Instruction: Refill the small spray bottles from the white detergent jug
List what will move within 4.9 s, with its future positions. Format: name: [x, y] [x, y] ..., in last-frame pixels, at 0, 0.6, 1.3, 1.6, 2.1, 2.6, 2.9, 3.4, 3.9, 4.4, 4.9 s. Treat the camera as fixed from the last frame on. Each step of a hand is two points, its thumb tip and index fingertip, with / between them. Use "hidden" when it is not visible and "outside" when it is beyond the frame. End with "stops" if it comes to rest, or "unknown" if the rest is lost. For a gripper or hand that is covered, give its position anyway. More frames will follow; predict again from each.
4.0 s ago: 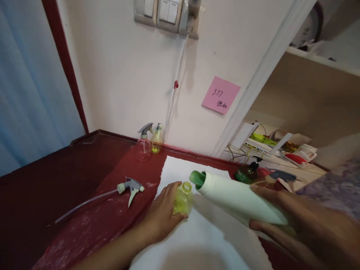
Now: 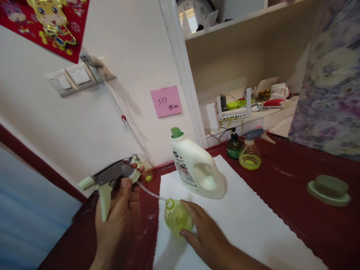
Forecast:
round yellow spray bottle: [178, 217] [178, 216] [179, 217] [180, 218] [175, 226] [177, 223] [178, 223] [177, 226] [174, 227] [171, 229] [170, 230]
grey and pale green trigger sprayer with tube: [111, 176] [158, 193] [163, 199] [162, 200] [163, 205] [164, 204] [165, 200] stops
left hand: [134, 172]/[125, 168] [167, 197]/[164, 187] [168, 202]/[165, 190] [171, 206]/[168, 194] [168, 207]/[165, 193] [178, 212]/[178, 201] [178, 213]/[175, 197] [180, 211]/[174, 197] [174, 207]/[174, 194] [178, 206]/[175, 193] [174, 211]/[174, 195]
right hand: [186, 233]/[181, 203] [186, 232]/[180, 202] [187, 232]/[181, 203] [187, 230]/[184, 201] [171, 200]/[154, 195] [171, 202]/[167, 206] stops

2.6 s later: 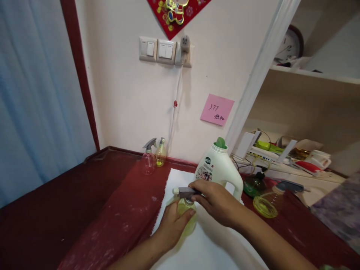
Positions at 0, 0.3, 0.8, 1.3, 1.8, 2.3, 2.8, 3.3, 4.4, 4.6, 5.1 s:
left hand: [193, 207]/[192, 198] [192, 209]/[190, 193] [196, 208]/[191, 192] [195, 202]/[194, 190] [203, 204]/[196, 190] [198, 206]/[196, 191] [196, 204]/[196, 192] [202, 205]/[194, 191] [195, 203]/[198, 194] [199, 207]/[198, 192] [195, 204]/[197, 194]

